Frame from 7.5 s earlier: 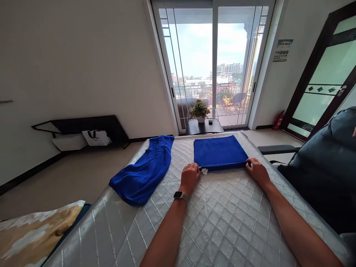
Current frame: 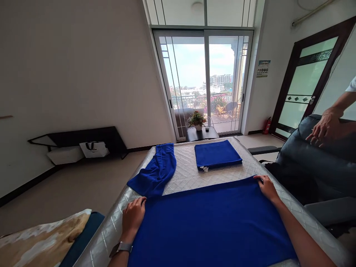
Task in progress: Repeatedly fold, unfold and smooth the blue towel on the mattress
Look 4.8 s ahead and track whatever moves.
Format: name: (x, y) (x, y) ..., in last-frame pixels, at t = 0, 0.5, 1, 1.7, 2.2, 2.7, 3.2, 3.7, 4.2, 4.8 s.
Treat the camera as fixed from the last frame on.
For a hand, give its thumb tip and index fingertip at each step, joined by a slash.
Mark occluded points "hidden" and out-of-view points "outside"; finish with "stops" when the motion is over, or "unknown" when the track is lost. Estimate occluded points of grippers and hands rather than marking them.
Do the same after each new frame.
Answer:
blue towel: (209, 222) (209, 222) (208, 222) (209, 220) (208, 222) (210, 229) (210, 230) (209, 230) (211, 229) (212, 227)
left hand: (144, 200)/(146, 199) (143, 201)/(147, 198) (145, 203)/(150, 198) (156, 194)/(152, 189) (147, 196)/(145, 190) (159, 209)/(155, 198) (157, 209)/(155, 198) (157, 209)/(155, 198) (154, 207)/(153, 198) outside/(157, 249)
right hand: (258, 179)/(254, 178) (259, 181)/(252, 178) (256, 182)/(255, 178) (249, 185)/(249, 178) (249, 185)/(249, 178) (252, 185)/(255, 178) (173, 215)/(176, 200) (246, 187)/(248, 179) (254, 185)/(256, 177) (242, 196)/(241, 185)

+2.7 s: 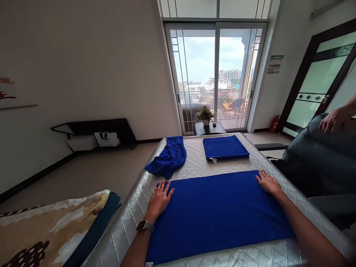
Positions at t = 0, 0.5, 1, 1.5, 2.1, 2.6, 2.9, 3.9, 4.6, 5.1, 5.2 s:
left hand: (173, 190)/(169, 181) (172, 190)/(169, 181) (171, 190)/(169, 181) (169, 188)/(167, 181) (176, 241)/(175, 219) (171, 242)/(170, 220) (161, 244)/(159, 224) (184, 189)/(183, 181) (170, 189)/(168, 180) stops
right hand: (258, 176)/(261, 170) (187, 194)/(188, 183) (251, 176)/(254, 170) (259, 176)/(262, 170) (248, 183)/(247, 174) (222, 219)/(223, 201) (280, 213)/(280, 199) (200, 189)/(202, 179) (259, 175)/(261, 169) (257, 174)/(259, 169) (243, 174)/(244, 167)

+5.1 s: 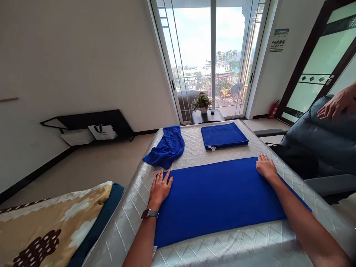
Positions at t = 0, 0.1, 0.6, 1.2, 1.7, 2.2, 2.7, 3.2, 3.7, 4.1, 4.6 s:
right hand: (255, 161)/(257, 155) (242, 162)/(243, 155) (210, 176)/(210, 167) (255, 163)/(257, 156) (248, 162)/(249, 156) (198, 179)/(198, 169) (250, 163)/(253, 156) (261, 161)/(264, 156) (195, 182)/(194, 172) (217, 173)/(217, 164) (254, 163)/(257, 156)

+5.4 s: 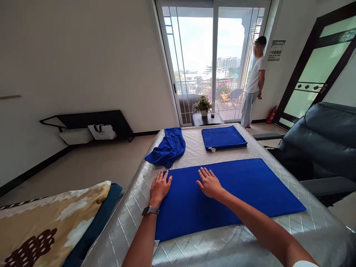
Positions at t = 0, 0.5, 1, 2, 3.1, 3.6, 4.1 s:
left hand: (170, 177)/(167, 171) (170, 177)/(167, 171) (169, 176)/(166, 170) (172, 212)/(170, 197) (162, 219)/(163, 205) (160, 225)/(163, 208) unknown
right hand: (199, 180)/(200, 170) (232, 169)/(234, 162) (252, 164)/(256, 159) (199, 193)/(200, 180) (270, 182)/(272, 173) (256, 191)/(254, 180) (182, 223)/(182, 200)

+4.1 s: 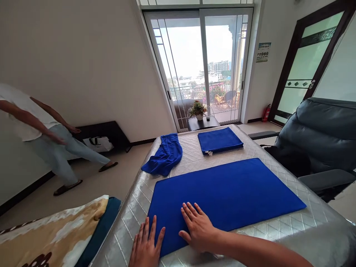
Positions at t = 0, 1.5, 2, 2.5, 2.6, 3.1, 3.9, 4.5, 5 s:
blue towel: (214, 197) (220, 197) (221, 194) (207, 202) (209, 200) (183, 215) (185, 214) (191, 209) (230, 202)
right hand: (182, 233)/(180, 208) (259, 157)/(257, 158) (259, 158)/(258, 157) unknown

